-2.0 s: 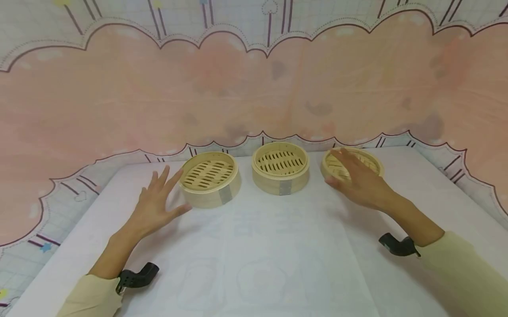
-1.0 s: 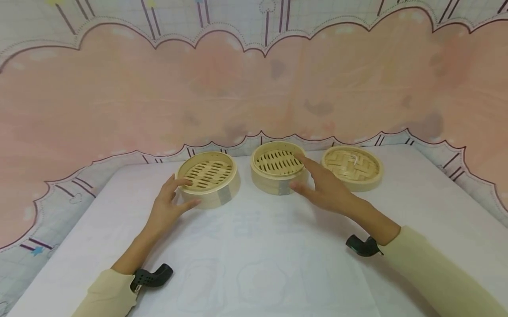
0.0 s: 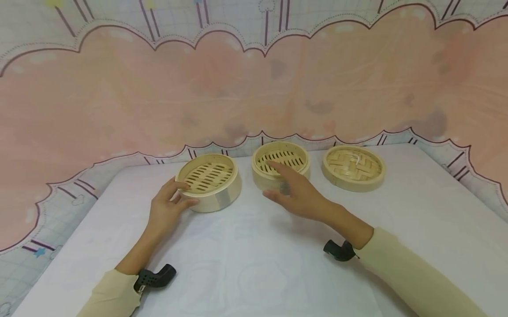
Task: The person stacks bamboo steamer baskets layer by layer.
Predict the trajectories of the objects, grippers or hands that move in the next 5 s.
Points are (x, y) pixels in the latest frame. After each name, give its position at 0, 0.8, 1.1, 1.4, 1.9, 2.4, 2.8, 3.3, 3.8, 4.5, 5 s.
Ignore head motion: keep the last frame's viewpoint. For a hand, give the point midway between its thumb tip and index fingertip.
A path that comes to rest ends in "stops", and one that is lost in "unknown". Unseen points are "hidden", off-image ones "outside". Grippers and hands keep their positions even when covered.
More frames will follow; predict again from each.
bamboo steamer basket: (210, 182) (221, 187) (228, 197) (235, 203) (247, 206) (258, 206) (266, 210) stops
left hand: (188, 194) (194, 200) (197, 209) (203, 215) (215, 218) (227, 215) (234, 218) (234, 221) (231, 215) stops
right hand: (260, 177) (248, 181) (248, 190) (256, 199) (268, 205) (281, 207) (289, 213) (289, 220) (288, 218) (298, 188) (298, 170)

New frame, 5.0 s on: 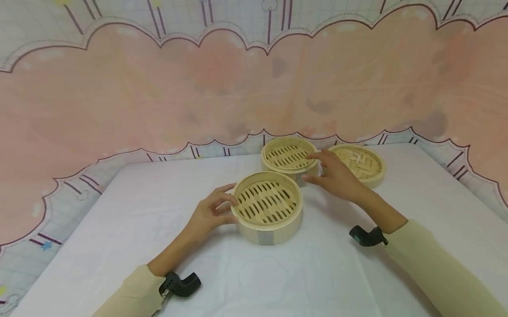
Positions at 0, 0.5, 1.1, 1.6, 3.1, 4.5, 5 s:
bamboo steamer basket: (290, 160) (288, 161) (288, 161) (289, 162) (296, 144) (281, 160) (280, 165)
right hand: (299, 167) (295, 166) (296, 171) (297, 171) (309, 152) (297, 164) (296, 169)

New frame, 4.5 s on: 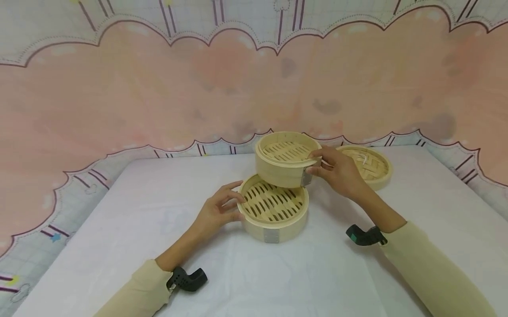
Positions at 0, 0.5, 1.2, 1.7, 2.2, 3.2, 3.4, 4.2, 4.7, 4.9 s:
bamboo steamer basket: (273, 206) (273, 207) (274, 208) (274, 209) (274, 210) (274, 214) stops
bamboo steamer basket: (288, 159) (286, 163) (284, 168) (281, 172) (279, 175) (276, 181) stops
right hand: (303, 164) (301, 169) (302, 174) (301, 178) (300, 179) (299, 185) stops

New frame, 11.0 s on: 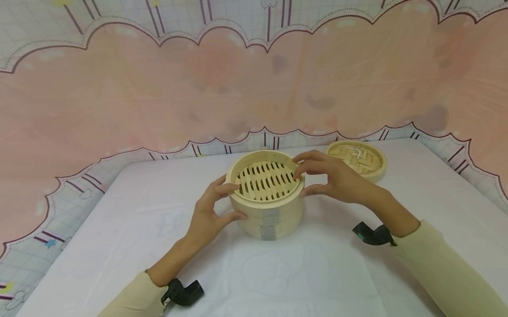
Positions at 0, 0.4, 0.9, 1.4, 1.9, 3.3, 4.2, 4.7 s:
right hand: (294, 189) (295, 186) (296, 188) (297, 189) (297, 189) (297, 190) (300, 184) (332, 148)

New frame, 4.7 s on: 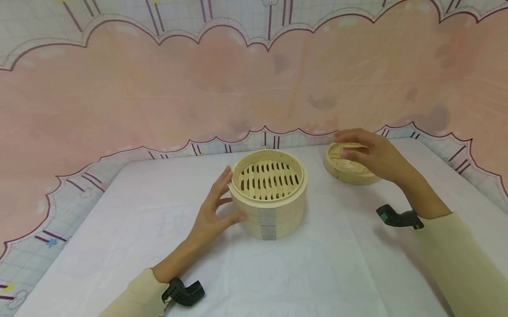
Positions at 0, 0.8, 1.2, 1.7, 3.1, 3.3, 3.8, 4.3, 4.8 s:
woven bamboo steamer lid: (355, 163) (355, 163) (355, 163) (356, 163) (354, 159) (353, 155) (348, 140) (338, 136) (327, 144)
right hand: (333, 149) (371, 146) (376, 154) (370, 165) (366, 166) (366, 161) (364, 149) (354, 145) (346, 151)

